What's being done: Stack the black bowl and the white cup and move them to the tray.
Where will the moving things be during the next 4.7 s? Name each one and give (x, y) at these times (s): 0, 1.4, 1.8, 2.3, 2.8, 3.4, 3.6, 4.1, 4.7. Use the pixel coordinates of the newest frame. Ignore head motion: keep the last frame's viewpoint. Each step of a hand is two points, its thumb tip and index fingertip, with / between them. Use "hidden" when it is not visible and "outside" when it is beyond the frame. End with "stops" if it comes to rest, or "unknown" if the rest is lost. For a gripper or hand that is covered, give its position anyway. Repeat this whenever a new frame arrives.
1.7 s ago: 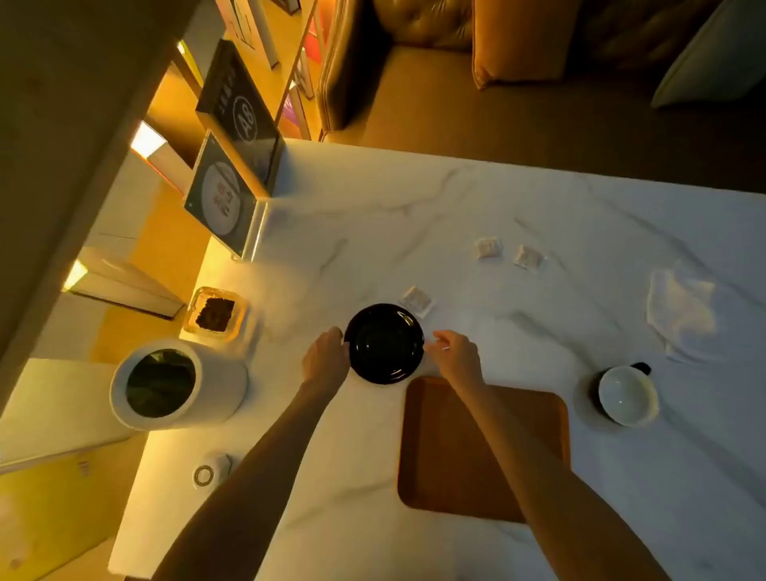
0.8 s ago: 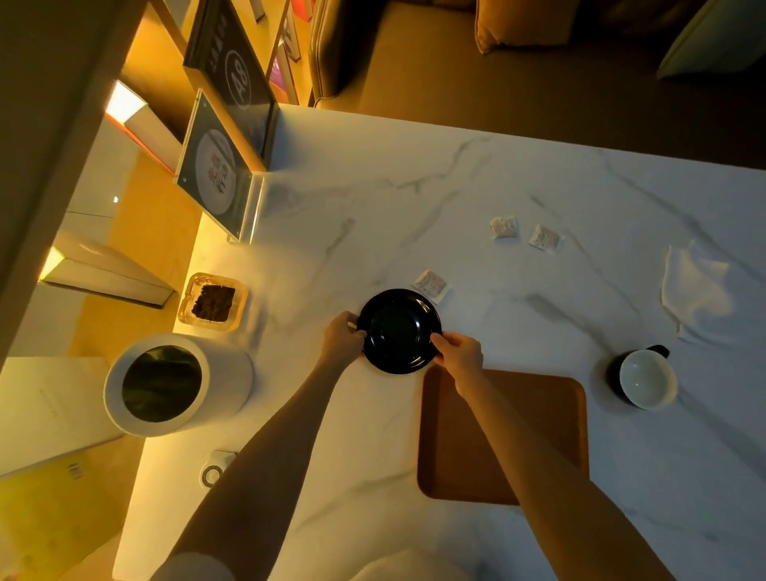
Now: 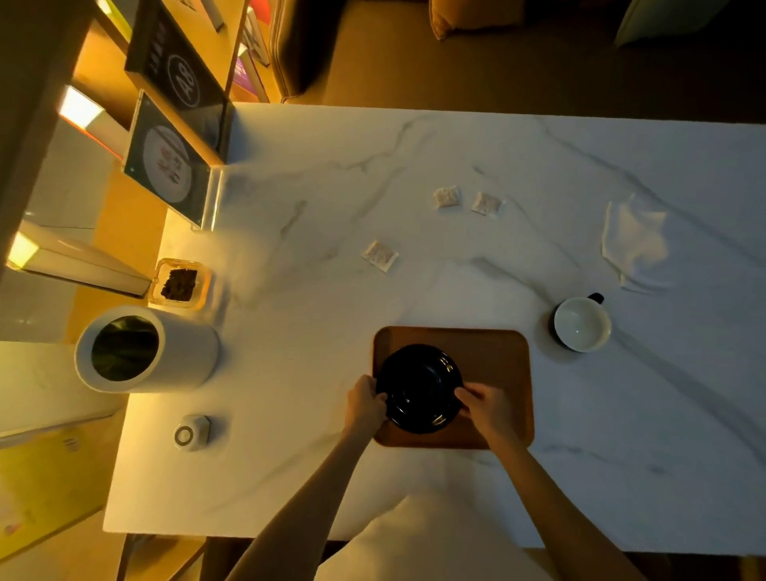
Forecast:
white cup with black handle: (582, 323) (582, 323) (582, 323) (582, 323) (582, 324) (535, 331) (470, 358) (418, 387) (422, 393)
left hand: (380, 397)/(379, 391) (382, 395)/(379, 388) (438, 358)/(426, 356) (546, 328)/(533, 329) (566, 321)/(560, 307) (519, 333)/(509, 314) (454, 365)/(442, 344) (406, 407)/(392, 376) (414, 411)/(401, 379)
right hand: (457, 393)/(460, 387) (458, 384)/(456, 387) (515, 377)/(510, 383) (629, 367)/(619, 370) (600, 336)/(602, 318) (553, 343)/(552, 321) (489, 365)/(488, 342) (439, 390)/(439, 366) (445, 392)/(443, 370)

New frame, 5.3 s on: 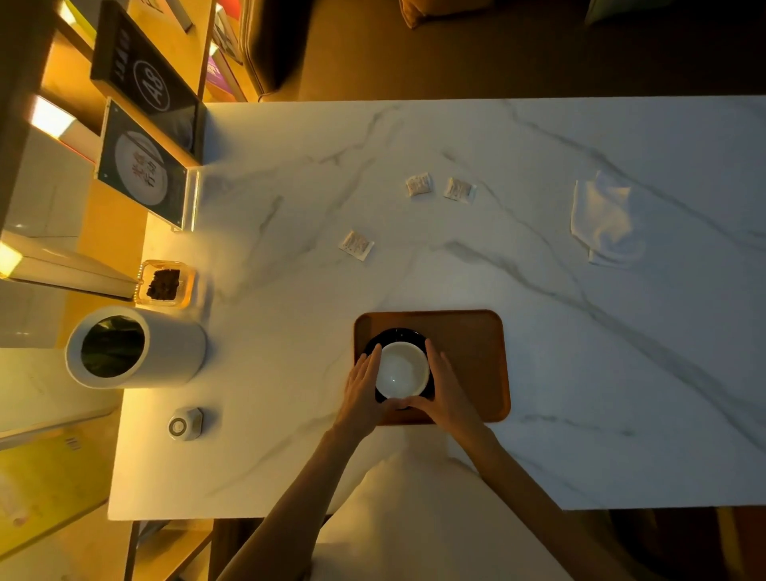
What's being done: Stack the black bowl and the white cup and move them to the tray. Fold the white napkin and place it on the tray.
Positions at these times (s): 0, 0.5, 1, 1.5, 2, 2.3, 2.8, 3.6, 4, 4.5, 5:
white napkin: (606, 218) (606, 218) (606, 218) (606, 218) (606, 218) (606, 218) (606, 218) (606, 218) (607, 222) (640, 221) (613, 179)
left hand: (409, 399)/(376, 346) (405, 400)/(382, 346) (402, 400)/(382, 346) (403, 400)/(383, 345) (389, 371)/(365, 335) (420, 357)/(403, 319) (513, 362)/(490, 320) (595, 260)/(574, 249) (591, 229)/(565, 231) (638, 196)/(636, 195) (659, 103)/(651, 91)
right hand: (400, 399)/(429, 342) (402, 401)/(425, 344) (404, 400)/(424, 345) (404, 401)/(424, 345) (468, 369)/(478, 348) (509, 394)/(531, 359) (627, 405)/(643, 365) (670, 256)/(668, 242) (640, 228)/(638, 225) (665, 204)/(655, 190) (702, 100)/(690, 87)

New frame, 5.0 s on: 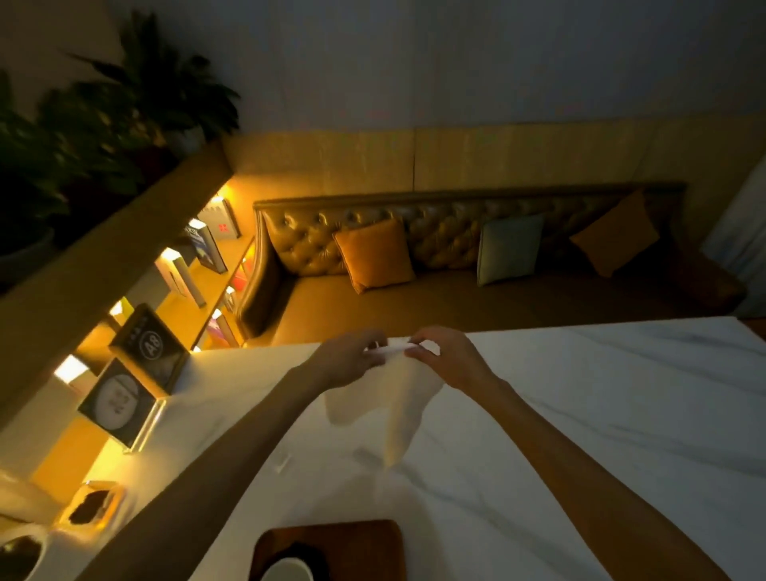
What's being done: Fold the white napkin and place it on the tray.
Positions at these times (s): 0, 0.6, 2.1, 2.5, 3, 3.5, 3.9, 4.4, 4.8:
white napkin: (389, 393) (383, 261) (400, 265) (380, 266) (415, 211) (408, 217) (411, 294) (423, 238) (442, 147)
left hand: (384, 353)/(386, 347) (308, 160)/(315, 176) (406, 145)/(418, 128) (347, 118)/(364, 124) (344, 93)/(357, 75) (320, 103)/(370, 125) (397, 247)/(394, 234) (370, 194)/(387, 181) (353, 82)/(378, 57)
right hand: (408, 350)/(408, 343) (461, 196)/(457, 194) (395, 150)/(405, 130) (445, 165)/(441, 178) (490, 48)/(468, 38) (446, 113)/(419, 142) (470, 218)/(427, 255) (476, 178)/(458, 169) (504, 48)/(492, 17)

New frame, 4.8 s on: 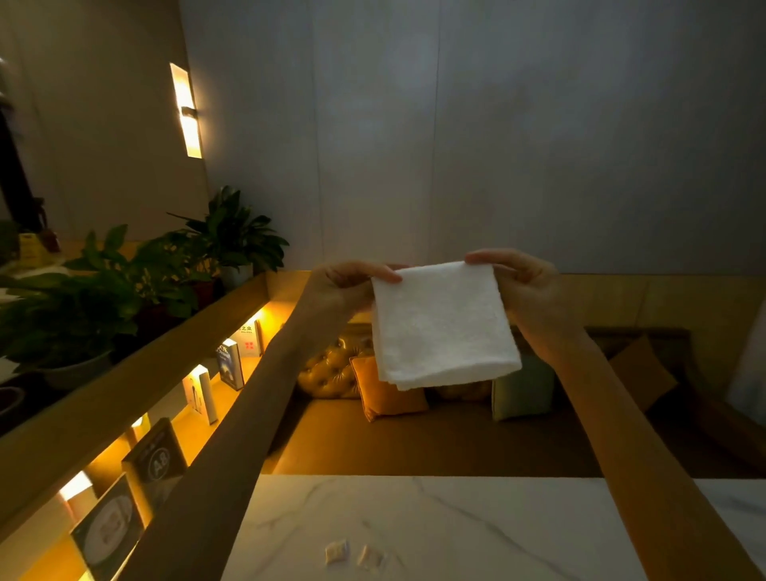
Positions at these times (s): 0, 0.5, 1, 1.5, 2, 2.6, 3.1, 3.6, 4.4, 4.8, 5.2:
white napkin: (443, 326) (428, 317) (449, 358) (441, 400) (441, 417) (450, 418) (421, 467) (380, 573) outside outside outside
left hand: (384, 284)/(401, 279) (373, 277)/(388, 266) (388, 324)/(421, 329) (401, 376)/(410, 367) (411, 421)/(412, 398) (411, 423)/(426, 419) (401, 453)/(394, 436) (349, 558)/(343, 536) outside outside outside
right hand: (482, 271)/(471, 258) (476, 274)/(468, 268) (478, 300)/(463, 288) (465, 387)/(457, 372) (476, 419)/(455, 401) (489, 413)/(489, 417) (443, 455)/(438, 429) (411, 556)/(413, 535) outside outside outside

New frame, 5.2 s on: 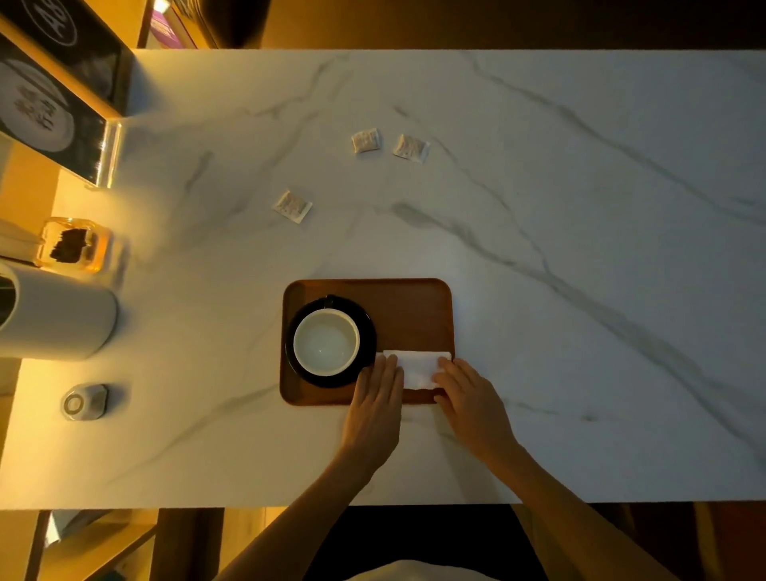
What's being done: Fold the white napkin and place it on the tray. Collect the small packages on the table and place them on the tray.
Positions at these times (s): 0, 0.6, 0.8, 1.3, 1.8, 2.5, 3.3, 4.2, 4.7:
small white packet: (292, 206) (292, 206) (292, 206) (292, 206) (292, 206) (292, 206) (299, 205) (341, 178) (327, 180)
small white packet: (365, 141) (365, 141) (365, 141) (365, 141) (365, 141) (365, 141) (365, 141) (358, 140) (331, 173)
left hand: (390, 410)/(395, 366) (397, 419)/(389, 369) (401, 416)/(392, 366) (415, 375)/(392, 336) (375, 332)/(340, 298) (263, 206)/(256, 214) (293, 200)/(291, 192) (336, 172)/(337, 172) (322, 161)/(336, 173)
right hand: (435, 398)/(439, 379) (433, 414)/(439, 371) (433, 413)/(440, 370) (494, 377)/(508, 327) (503, 323)/(509, 267) (342, 217)/(352, 207) (299, 192)/(309, 198) (359, 132)/(361, 131) (338, 161)/(329, 157)

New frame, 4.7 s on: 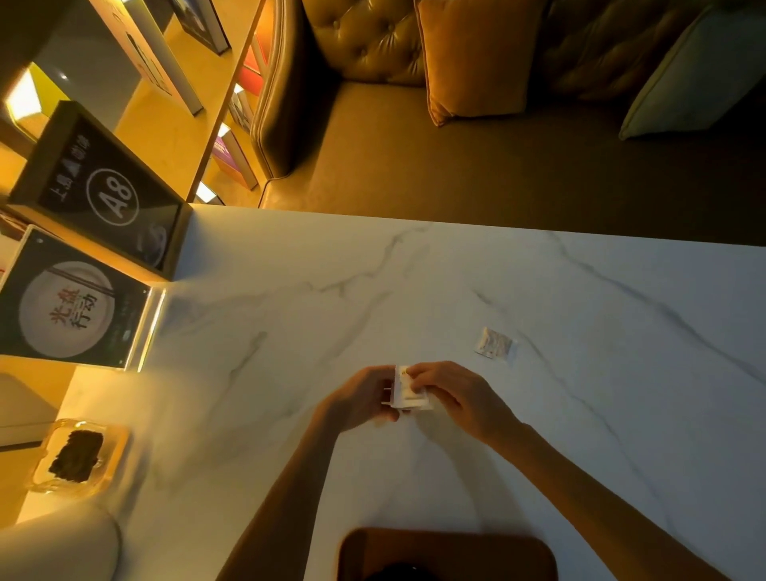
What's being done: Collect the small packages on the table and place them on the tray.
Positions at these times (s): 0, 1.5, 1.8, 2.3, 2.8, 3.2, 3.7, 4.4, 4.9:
small white packet: (494, 344) (473, 350) (408, 387) (416, 363) (410, 369) (414, 367) (402, 366) (406, 359) (433, 460)
left hand: (401, 372)/(415, 386) (395, 382)/(404, 381) (394, 369)/(400, 383) (398, 372)/(411, 358) (393, 369)/(395, 346) (401, 380)/(405, 348) (404, 379)/(396, 351) (396, 373)/(391, 352) (421, 462)/(414, 455)
right hand: (426, 387)/(415, 382) (454, 364)/(477, 345) (401, 399)/(409, 374) (427, 371)/(425, 357) (411, 383)/(430, 347) (410, 384)/(431, 346) (397, 384)/(412, 351) (414, 373)/(427, 342) (451, 461)/(450, 442)

